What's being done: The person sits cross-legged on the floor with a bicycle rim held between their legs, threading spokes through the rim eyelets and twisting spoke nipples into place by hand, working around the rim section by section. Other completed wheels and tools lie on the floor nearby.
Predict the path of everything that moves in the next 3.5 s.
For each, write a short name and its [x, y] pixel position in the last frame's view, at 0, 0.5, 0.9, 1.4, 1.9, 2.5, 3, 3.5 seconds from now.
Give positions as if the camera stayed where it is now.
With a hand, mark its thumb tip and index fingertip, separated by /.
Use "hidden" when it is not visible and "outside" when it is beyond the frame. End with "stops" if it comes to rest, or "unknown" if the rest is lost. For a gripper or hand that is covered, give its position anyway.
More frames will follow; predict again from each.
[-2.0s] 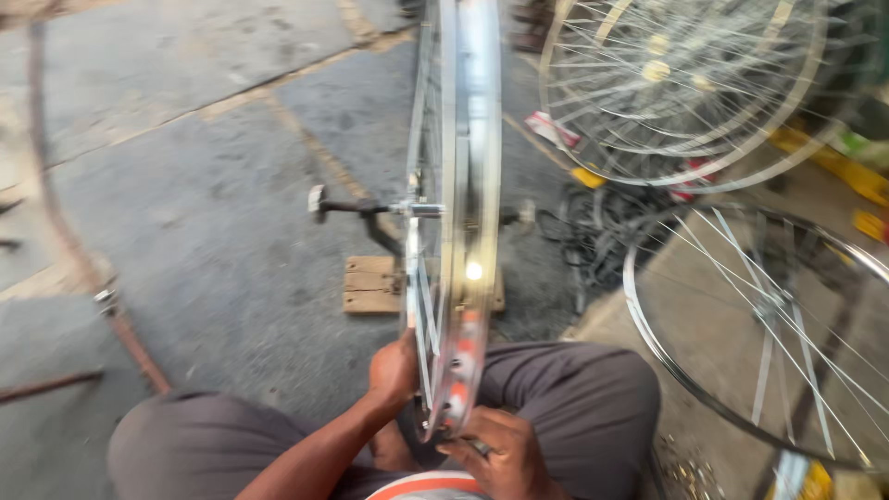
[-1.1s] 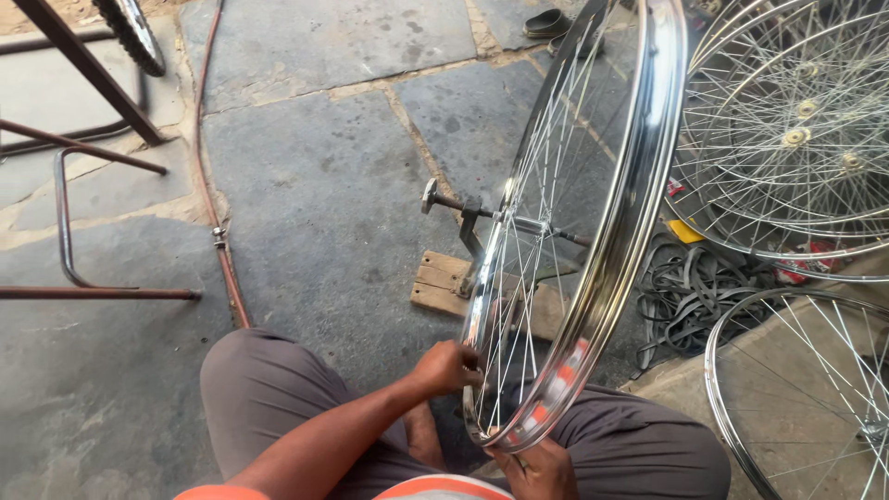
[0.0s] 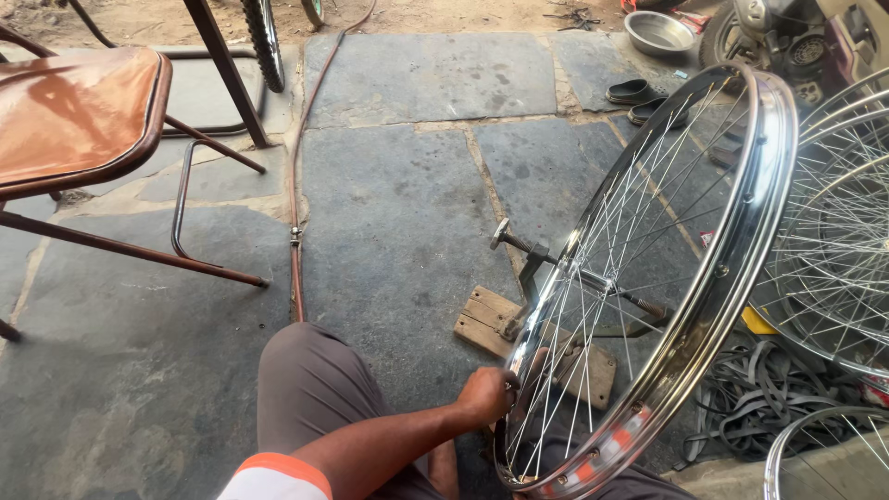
chrome spoked bicycle wheel: [632, 285] [633, 290] [627, 290] [639, 291] [638, 290] [627, 286] [624, 294] [614, 288]
small round metal spoke wrench: [510, 382] [513, 393] [512, 393] [516, 386] [512, 359] hidden hidden hidden
left hand: [510, 393]/[519, 388] [514, 408]/[516, 399] [509, 410]/[521, 405] [511, 410]/[525, 403] [510, 370]/[520, 363] [547, 263]/[553, 246] [543, 269]/[548, 265] [541, 265]/[541, 257]
right hand: [508, 481]/[506, 462] outside/[510, 481] outside/[510, 482] outside/[511, 480] [528, 485]/[528, 459] [682, 321]/[675, 319] [688, 210]/[688, 180] [499, 428]/[506, 407]

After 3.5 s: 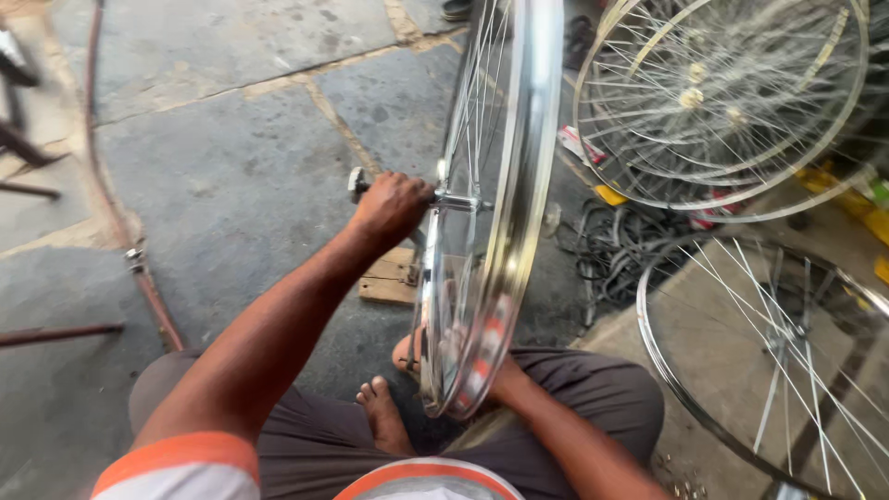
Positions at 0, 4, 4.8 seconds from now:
chrome spoked bicycle wheel: [489, 204] [433, 233] [490, 294]
right hand: [427, 368]/[428, 347] [458, 368]/[463, 369] [468, 363]/[467, 356]

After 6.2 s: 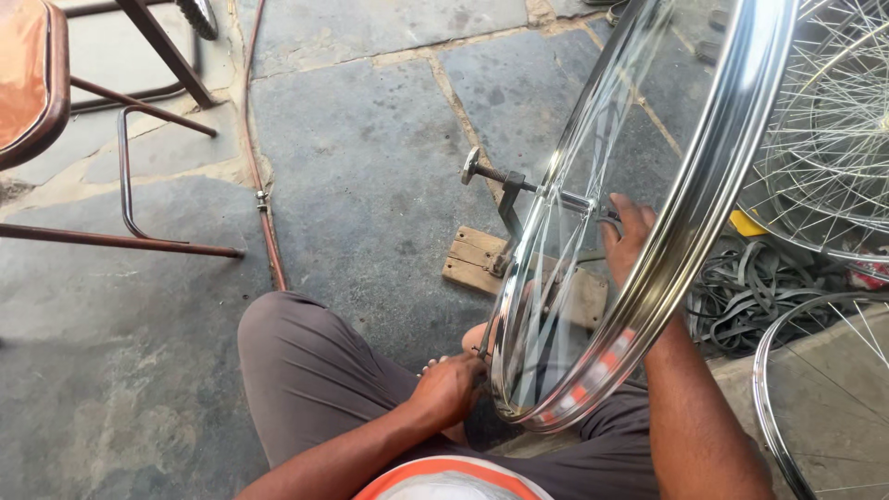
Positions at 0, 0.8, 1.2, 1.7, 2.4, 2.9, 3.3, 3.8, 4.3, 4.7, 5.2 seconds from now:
chrome spoked bicycle wheel: [611, 208] [617, 209] [623, 214] [614, 254] [604, 324] [607, 286] [603, 288] [607, 292] [614, 302] [602, 330] [602, 322]
small round metal spoke wrench: hidden hidden hidden hidden hidden [517, 348] [519, 353] [521, 354] [509, 358] [495, 356] [494, 370]
left hand: [480, 388]/[481, 371] [484, 402]/[488, 394] [509, 446]/[502, 407] [495, 433]/[494, 402] [476, 426]/[486, 405] [502, 427]/[504, 410] [508, 429]/[512, 410] [508, 427]/[510, 410] [499, 430]/[504, 412] [481, 440]/[489, 411] [482, 437]/[490, 410]
right hand: [602, 230]/[619, 201] [604, 225]/[612, 205] [606, 224]/[614, 205] [607, 218]/[613, 203] [569, 303]/[571, 294] [520, 344]/[519, 335] [522, 350]/[517, 339] [524, 349]/[519, 340] [519, 365]/[507, 345] [483, 366]/[499, 355] [497, 384]/[487, 363]

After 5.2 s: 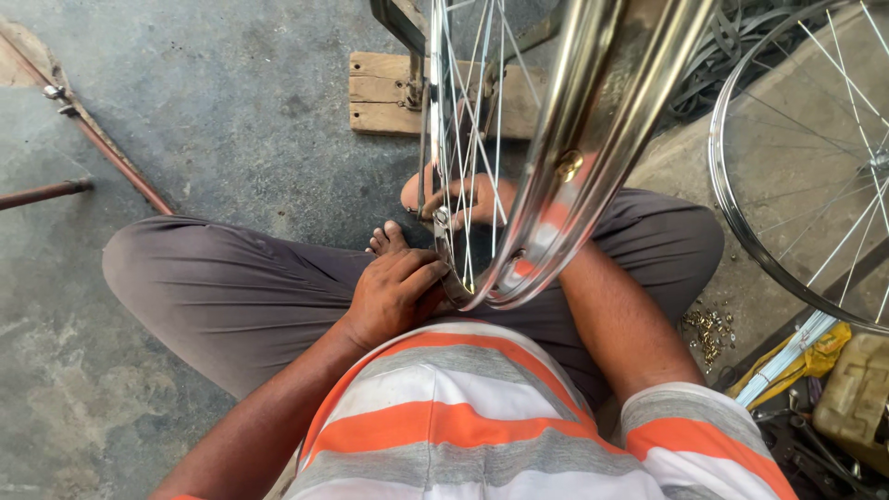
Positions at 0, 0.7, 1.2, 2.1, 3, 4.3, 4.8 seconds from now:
chrome spoked bicycle wheel: [542, 139] outside outside [556, 136] [522, 46] outside [516, 122]
small round metal spoke wrench: [443, 218] [450, 210] [484, 167] [446, 187] [444, 200] hidden [446, 190]
left hand: [444, 294]/[443, 267] [450, 264]/[454, 244] [443, 265]/[448, 251] [448, 291]/[448, 266] [435, 274]/[441, 252] [432, 268]/[437, 253] [439, 280]/[441, 260]
right hand: [449, 232]/[435, 213] [454, 207]/[442, 199] [480, 166]/[478, 155] [446, 196]/[434, 182] [447, 194]/[445, 183] [424, 195]/[419, 183] [453, 188]/[441, 177]

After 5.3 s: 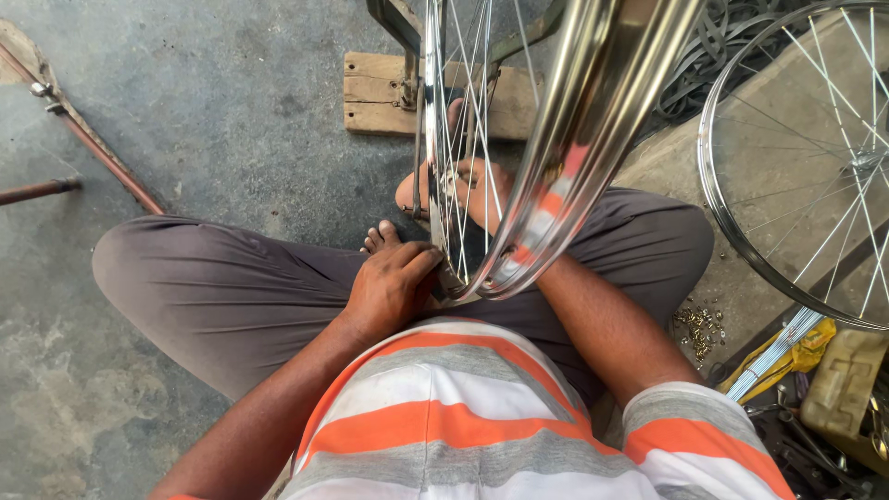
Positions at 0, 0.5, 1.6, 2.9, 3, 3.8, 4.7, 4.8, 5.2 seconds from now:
small round metal spoke wrench: [451, 181] [459, 173] [438, 195] [437, 200] [435, 203] [441, 200] [443, 203] [439, 208] [456, 179]
left hand: [432, 276]/[437, 253] [438, 294]/[437, 271] [432, 280]/[436, 261] [424, 270]/[431, 252] [424, 273]/[430, 255] [426, 272]/[433, 256] [425, 272]/[433, 254] [426, 277]/[433, 255] [430, 278]/[434, 260]
right hand: [453, 181]/[456, 169] [463, 173]/[464, 161] [443, 199]/[438, 183] [452, 203]/[443, 180] [457, 205]/[452, 183] [441, 212]/[445, 197] [439, 212]/[441, 201] [440, 211]/[436, 199] [454, 177]/[455, 168]

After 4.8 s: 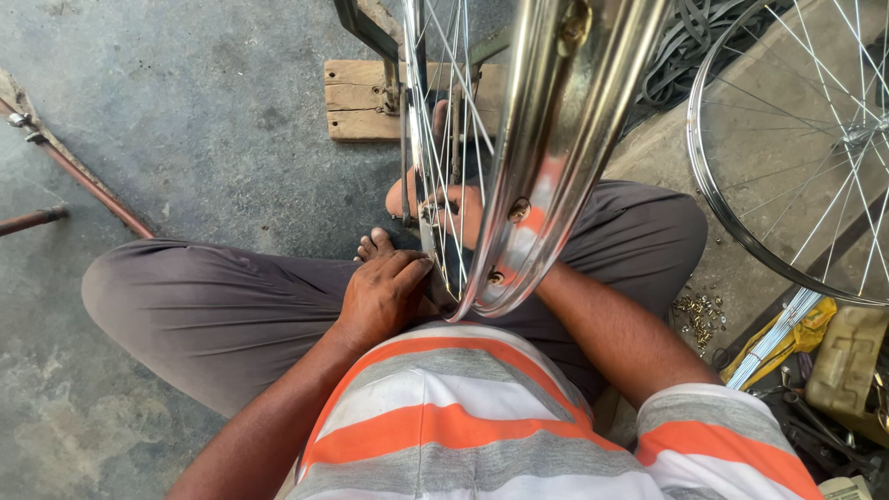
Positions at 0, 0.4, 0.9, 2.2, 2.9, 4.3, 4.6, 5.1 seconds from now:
chrome spoked bicycle wheel: [514, 139] [519, 137] [521, 142] [526, 138] [524, 142] [533, 144] [533, 147] [531, 138]
small round metal spoke wrench: [431, 211] [446, 181] [428, 201] [448, 163] [428, 201] [474, 185] [467, 188] [435, 199]
left hand: [421, 283]/[427, 261] [425, 284]/[428, 266] [429, 289]/[430, 270] [434, 295]/[433, 274] [435, 299]/[432, 278] [445, 310]/[431, 278] [436, 300]/[433, 280] [430, 292]/[429, 272]
right hand: [432, 215]/[427, 203] [444, 179]/[444, 169] [429, 201]/[416, 192] [450, 157]/[451, 139] [424, 204]/[418, 194] [481, 181]/[479, 169] [474, 183]/[473, 171] [436, 198]/[434, 186]

